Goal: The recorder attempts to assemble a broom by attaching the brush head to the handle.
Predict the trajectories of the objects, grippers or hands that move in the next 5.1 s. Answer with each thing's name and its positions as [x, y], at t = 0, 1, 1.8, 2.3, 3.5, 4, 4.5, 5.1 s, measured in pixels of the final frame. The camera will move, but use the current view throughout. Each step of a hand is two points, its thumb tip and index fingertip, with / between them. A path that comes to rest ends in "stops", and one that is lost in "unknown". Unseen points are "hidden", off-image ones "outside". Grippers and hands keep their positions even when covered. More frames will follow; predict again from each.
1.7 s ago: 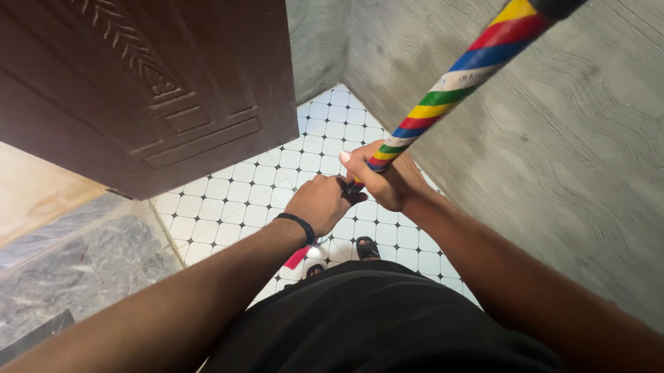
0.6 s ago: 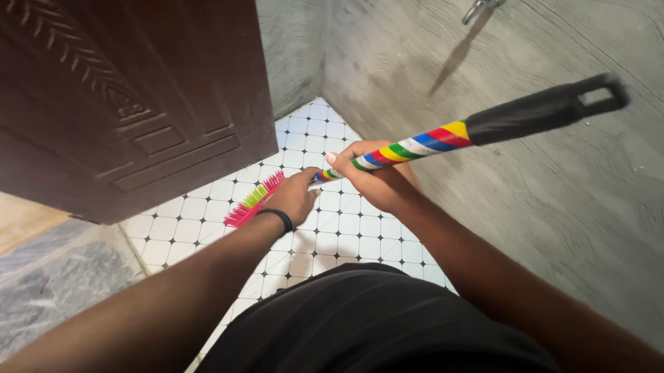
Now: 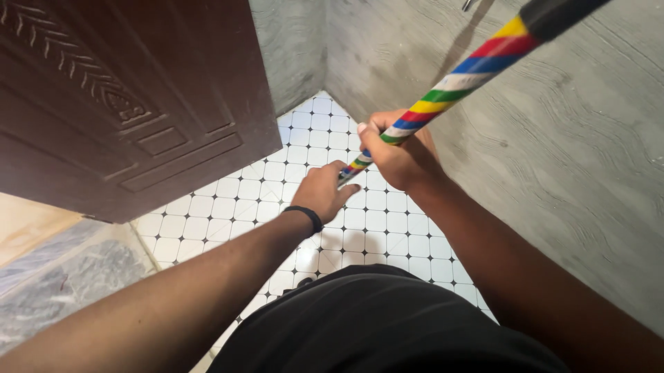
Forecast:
broom with rainbow-striped handle and pink-green bristles: [403, 128] [423, 123] [441, 121] [456, 113] [448, 138] [488, 108] [480, 109] [471, 114]
left hand: [358, 187]/[347, 172] [355, 176]/[351, 161] [381, 179]/[374, 168] [389, 183]/[383, 171] [378, 168]/[367, 160] [418, 167]/[403, 161] [410, 174]/[402, 159] [387, 152]/[387, 138]
right hand: [360, 128]/[369, 149] [374, 127]/[385, 145] [393, 118]/[397, 145] [415, 107]/[417, 138] [396, 132]/[406, 148] [440, 100]/[448, 131] [435, 99]/[443, 136] [421, 102]/[423, 127]

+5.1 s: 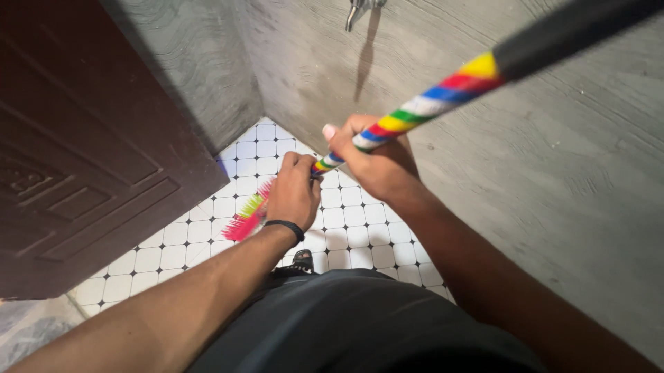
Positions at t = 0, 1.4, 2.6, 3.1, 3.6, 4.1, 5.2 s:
broom with rainbow-striped handle and pink-green bristles: [379, 134] [400, 114] [429, 102] [434, 100] [447, 95] [431, 142] [465, 94]
left hand: [318, 178]/[316, 165] [343, 198]/[333, 192] [360, 185]/[346, 181] [365, 194]/[359, 185] [347, 177]/[340, 169] [349, 184]/[337, 172] [370, 195]/[365, 143]
right hand: [326, 132]/[336, 153] [349, 106]/[358, 148] [382, 84]/[383, 139] [384, 90]/[385, 140] [395, 86]/[385, 122] [381, 137]/[379, 152] [419, 95]/[407, 116]

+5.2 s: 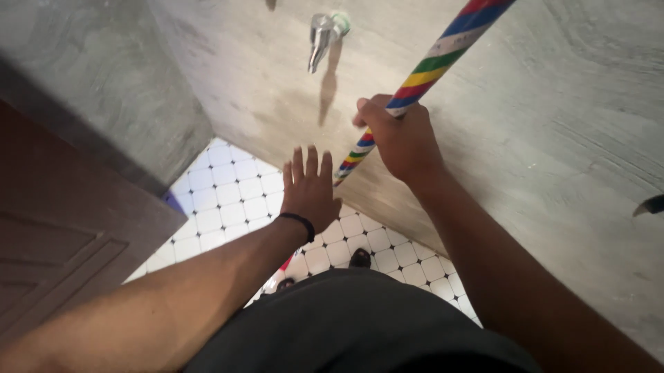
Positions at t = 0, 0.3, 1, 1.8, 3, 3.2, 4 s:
broom with rainbow-striped handle and pink-green bristles: [406, 97] [353, 117] [264, 85] [258, 105] [339, 105] [346, 108] [344, 78]
left hand: [339, 204]/[326, 154] [300, 191]/[270, 137] [215, 179]/[158, 132] [275, 188]/[231, 146] [311, 170]/[276, 149] [314, 175]/[278, 149] [328, 178]/[305, 146]
right hand: [364, 104]/[358, 124] [311, 134]/[327, 92] [235, 119]/[243, 77] [239, 138]/[266, 140] [282, 119]/[302, 132] [291, 123]/[309, 134] [308, 101]/[324, 112]

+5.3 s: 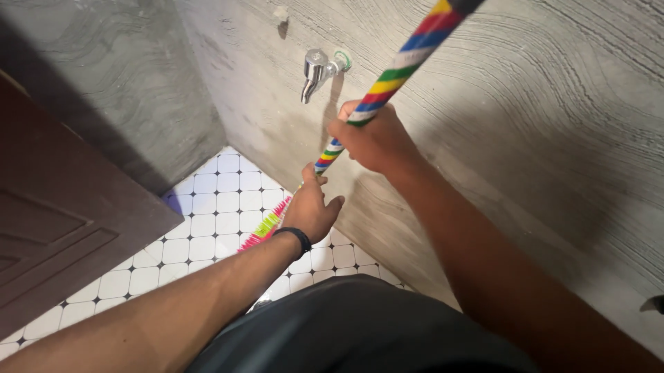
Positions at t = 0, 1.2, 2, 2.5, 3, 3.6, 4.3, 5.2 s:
broom with rainbow-striped handle and pink-green bristles: [369, 107] [374, 90] [341, 128] [302, 135] [322, 199] [343, 238] [329, 254] [324, 245]
left hand: [340, 200]/[310, 164] [324, 173]/[319, 171] [311, 197]/[302, 200] [277, 207]/[269, 199] [276, 246]/[271, 242] [289, 285]/[287, 285] [262, 296]/[255, 292] [269, 311]/[257, 309]
right hand: [333, 126]/[344, 138] [335, 99]/[340, 119] [303, 147]/[318, 158] [261, 144]/[284, 162] [269, 209]/[287, 217] [283, 242]/[298, 262] [256, 256]/[281, 279] [246, 252]/[266, 278]

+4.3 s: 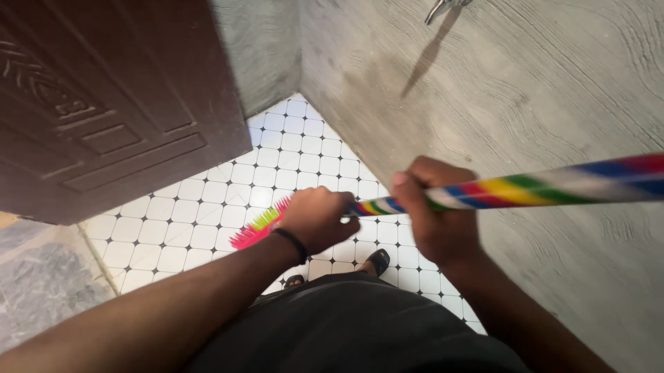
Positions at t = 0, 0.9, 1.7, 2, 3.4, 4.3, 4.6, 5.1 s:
broom with rainbow-striped handle and pink-green bristles: [451, 197] [458, 184] [379, 196] [401, 200] [548, 188] [629, 208] outside outside
left hand: [357, 224]/[348, 218] [366, 238]/[350, 234] [316, 232]/[306, 226] [335, 238]/[326, 232] [418, 231]/[409, 220] [516, 210]/[502, 199] [536, 212]/[520, 204] [573, 217]/[553, 210]
right hand: [398, 176]/[411, 206] [402, 166]/[405, 199] [315, 206]/[338, 215] [340, 199]/[364, 218] [489, 165]/[492, 203] [602, 203]/[595, 200] [640, 201]/[630, 213] outside

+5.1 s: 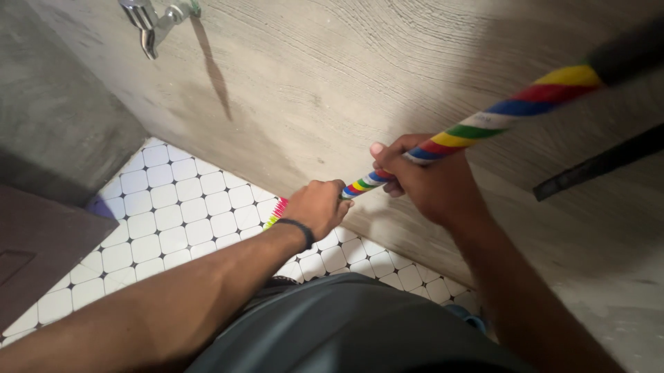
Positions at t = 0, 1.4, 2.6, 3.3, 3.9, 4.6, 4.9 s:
broom with rainbow-striped handle and pink-green bristles: [431, 151] [440, 141] [412, 145] [400, 161] [416, 149] [406, 171] [409, 172]
left hand: [351, 201]/[340, 199] [368, 187]/[358, 186] [346, 195]/[335, 186] [344, 208]/[328, 205] [359, 219]/[347, 212] [337, 209]/[324, 202] [343, 210]/[326, 202]
right hand: [373, 152]/[381, 169] [401, 146]/[406, 158] [379, 157]/[386, 166] [365, 177]/[375, 184] [373, 153]/[390, 175] [364, 181]/[376, 193] [368, 182]/[374, 190]

